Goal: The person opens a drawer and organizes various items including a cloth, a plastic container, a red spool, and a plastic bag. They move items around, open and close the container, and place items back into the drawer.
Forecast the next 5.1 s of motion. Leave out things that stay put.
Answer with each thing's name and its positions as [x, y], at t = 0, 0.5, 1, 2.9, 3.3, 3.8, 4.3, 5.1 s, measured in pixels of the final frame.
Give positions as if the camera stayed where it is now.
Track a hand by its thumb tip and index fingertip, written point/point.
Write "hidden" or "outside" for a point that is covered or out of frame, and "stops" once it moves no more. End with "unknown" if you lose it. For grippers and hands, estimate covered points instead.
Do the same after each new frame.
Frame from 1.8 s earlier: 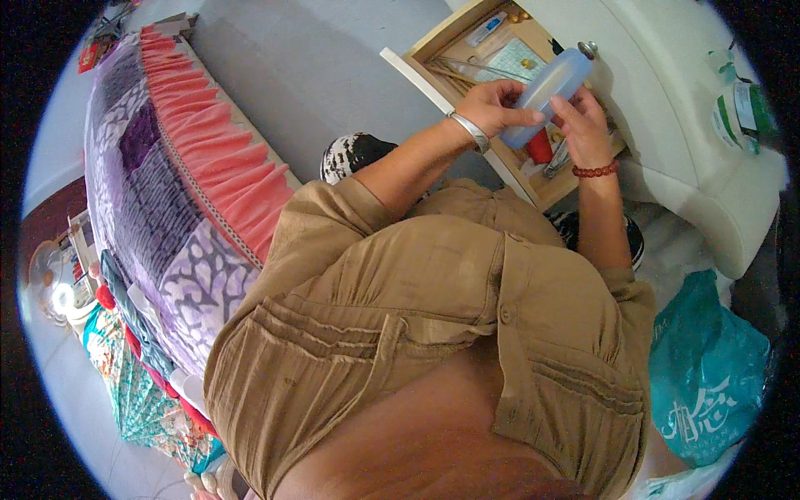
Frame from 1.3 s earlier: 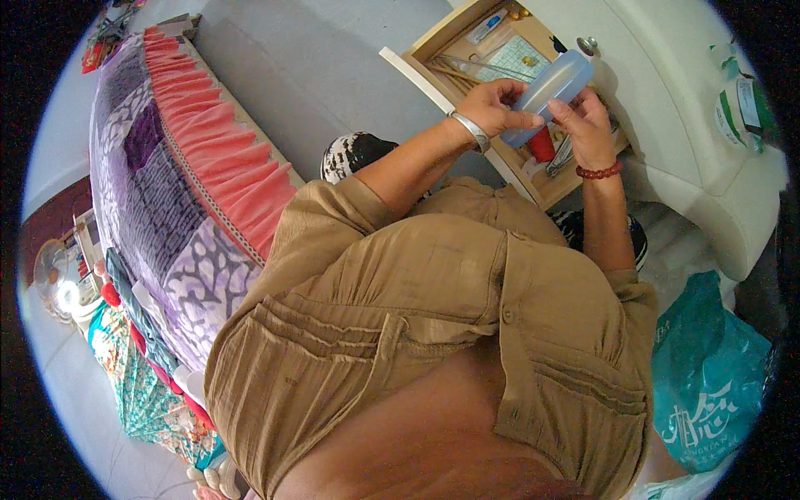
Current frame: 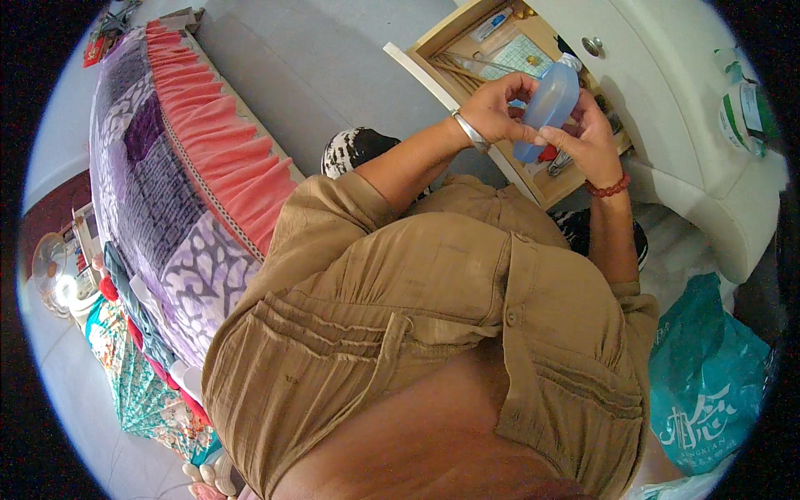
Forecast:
translucent blue plastic case: [549, 107] [550, 108] [551, 107] [539, 107] [539, 103] [547, 96] [545, 84] [559, 82]
left hand: [540, 141]/[543, 95] [539, 143]/[545, 95] [540, 140]/[545, 91] [539, 127]/[542, 93] [538, 128]/[541, 88] [532, 127]/[546, 78] [527, 99]/[541, 86] [540, 116]/[537, 70]
right hand: [547, 127]/[557, 91] [546, 130]/[560, 90] [549, 128]/[559, 89] [539, 111]/[548, 90] [539, 111]/[550, 85] [545, 118]/[564, 82] [559, 110]/[582, 59] [562, 96]/[578, 62]

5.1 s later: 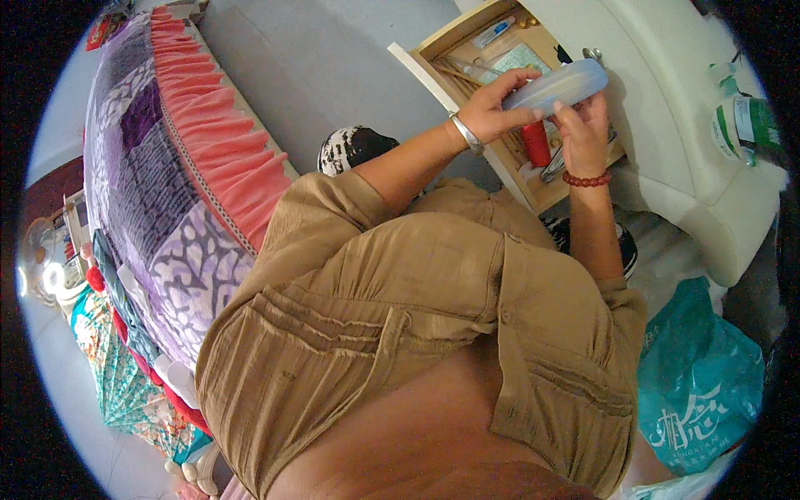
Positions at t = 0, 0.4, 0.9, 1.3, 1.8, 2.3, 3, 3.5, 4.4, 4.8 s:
translucent blue plastic case: [558, 90] [546, 104] [544, 101] [544, 97] [537, 92] [537, 102] [543, 94] [555, 105] [557, 108] [522, 70]
left hand: [538, 121]/[537, 78] [532, 117]/[530, 98] [526, 116]/[528, 82] [516, 90]/[515, 71] [513, 85]/[517, 64] [504, 77]/[507, 57] [518, 95]/[513, 75] [542, 125]/[534, 87] [545, 156]/[550, 108] [519, 105]/[504, 67]
right hand: [559, 103]/[576, 71] [548, 113]/[571, 76] [541, 116]/[568, 75] [567, 107]/[564, 82] [559, 101]/[556, 81] [556, 110]/[554, 87] [562, 106]/[560, 84] [573, 101]/[562, 85] [585, 109]/[555, 90] [583, 99]/[544, 79]

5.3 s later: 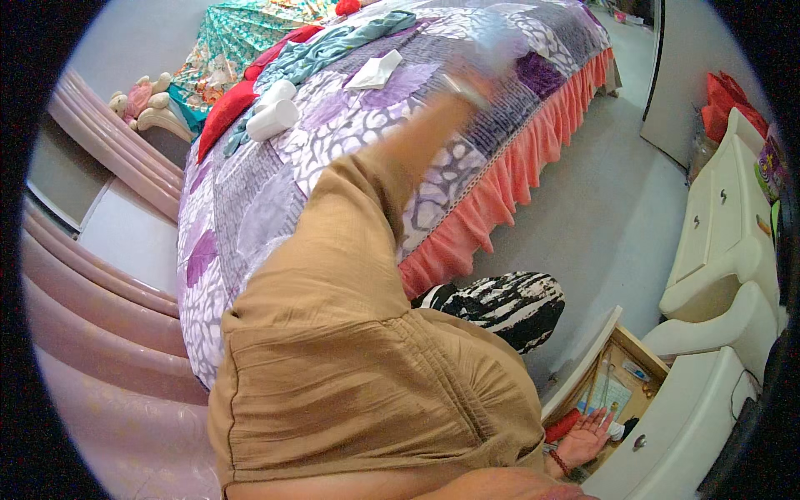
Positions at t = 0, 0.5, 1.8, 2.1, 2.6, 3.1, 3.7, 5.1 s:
left hand: [496, 96]/[508, 108] [539, 123]/[539, 126] [608, 397]/[620, 393] [606, 405]/[614, 409] [608, 396]/[621, 401] [575, 412]/[591, 412] [568, 408]/[582, 408] [566, 407]/[579, 405]
right hand: [607, 433]/[610, 411] [605, 438]/[611, 417] [567, 427]/[580, 427] [551, 426]/[564, 424] [560, 426]/[570, 426] [570, 445]/[571, 456] [567, 443]/[577, 459] [576, 453]/[584, 465]

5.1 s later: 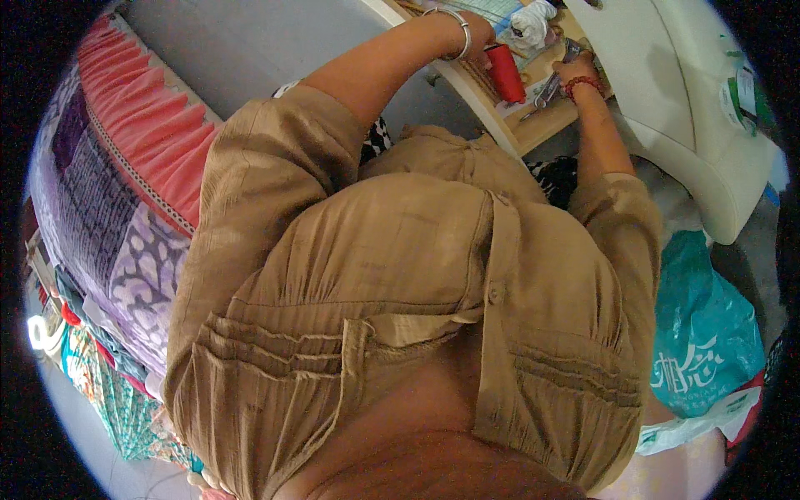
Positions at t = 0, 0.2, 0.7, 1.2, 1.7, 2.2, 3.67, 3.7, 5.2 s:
red thread spool: [505, 74] [506, 75] [505, 75] [504, 72] [492, 75] [486, 74] [546, 54] [545, 54] [543, 59]
wooden knitting needles: hidden hidden hidden hidden hidden hidden [465, 53] [465, 53] [467, 77]
metal tool in clear packet: [542, 92] [543, 90] [550, 72] [545, 74] [549, 66] [549, 110] stops
left hand: [484, 67]/[487, 47] [486, 71]/[484, 46] [485, 64]/[486, 40] [486, 61]/[484, 39] [482, 61]/[472, 46] [484, 60]/[477, 40] [446, 23]/[459, 18] [444, 22]/[457, 18] [434, 43]/[432, 40]
right hand: [555, 63]/[576, 59] [556, 66]/[572, 60] [537, 108]/[537, 104] [539, 119]/[540, 110] [532, 106]/[516, 90] [524, 102]/[521, 98] [537, 66]/[560, 49] [537, 65]/[559, 48] [544, 51]/[576, 41]

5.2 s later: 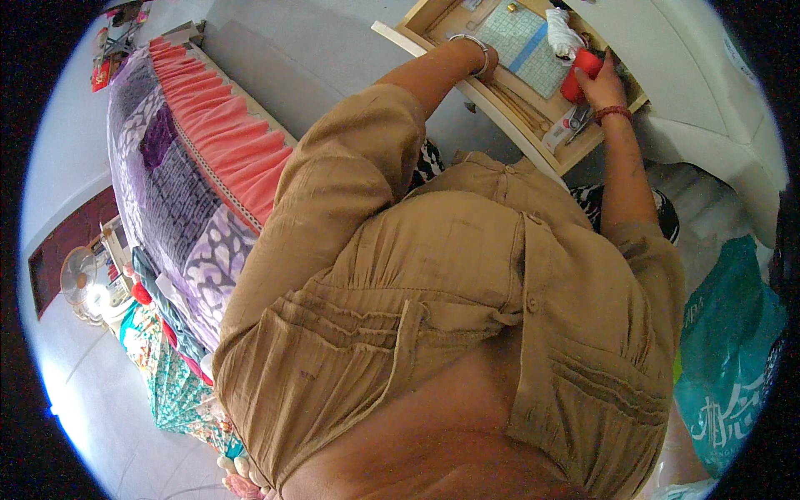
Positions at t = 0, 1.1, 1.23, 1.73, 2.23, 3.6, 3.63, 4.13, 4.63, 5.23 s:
red thread spool: [580, 75] [571, 80] [571, 76] [577, 72] [577, 70] [562, 81] stops
wooden knitting needles: [512, 102] [489, 87] [489, 89] [491, 90] [483, 90] stops
black thread ball: [557, 1] [557, 1] [557, 1] [557, 1] [557, 1] [557, 1] [557, 1] [557, 1] outside [595, 9]
small blue and white packet: outside outside outside [501, 17] [501, 18] [511, 10] [512, 10] [490, 14] stops
left hand: [479, 73]/[478, 70] [480, 25]/[458, 14] [472, 21]/[458, 14] [466, 19]/[463, 19] [479, 27]/[480, 23] [494, 37]/[501, 22] [493, 37]/[500, 23] [505, 59]/[500, 54] [522, 118]/[521, 115] [521, 116]/[522, 109]
right hand: [577, 66]/[606, 49] [570, 74]/[579, 57] [567, 77]/[575, 58] [562, 89]/[569, 70] [564, 86]/[569, 66] [535, 122]/[531, 112] [535, 122]/[532, 113] [562, 41]/[558, 16] [558, 10]/outside [595, 18]/[609, 18]

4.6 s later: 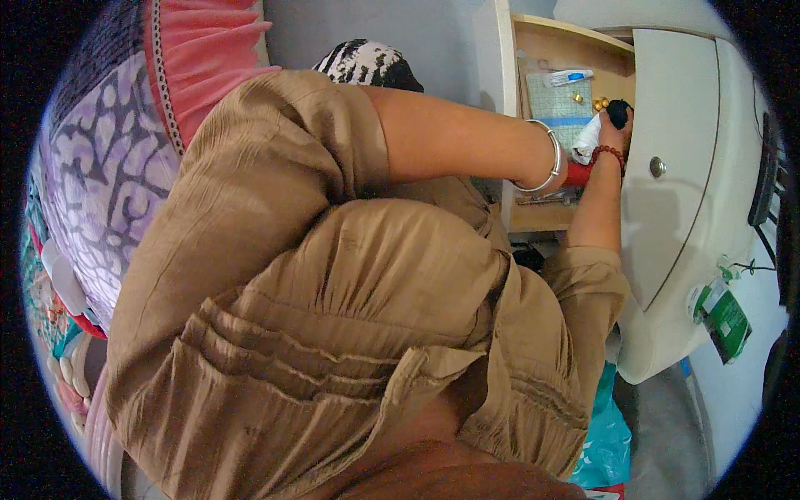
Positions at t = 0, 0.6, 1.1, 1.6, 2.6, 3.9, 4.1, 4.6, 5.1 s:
crumpled white plastic bag: [588, 139] [588, 139] [592, 133] [594, 137] [594, 141] [599, 149] [596, 148] [605, 146] [602, 143]
black thread ball: [619, 114] [622, 130] stops
left hand: [533, 187]/[530, 178] [533, 183]/[533, 173] [526, 180]/[533, 165] [523, 176]/[541, 160] [579, 153]/[584, 119] [585, 142]/[592, 124] [582, 139]/[592, 121] [587, 134]/[603, 117] [586, 133]/[603, 118]
right hand: [601, 109]/[623, 109] [613, 132]/[621, 140] [572, 138]/[613, 131] [595, 132]/[606, 136] [600, 141]/[600, 135] [589, 166]/[602, 149] [584, 163]/[610, 154] [586, 156]/[609, 153] [588, 157]/[610, 152]

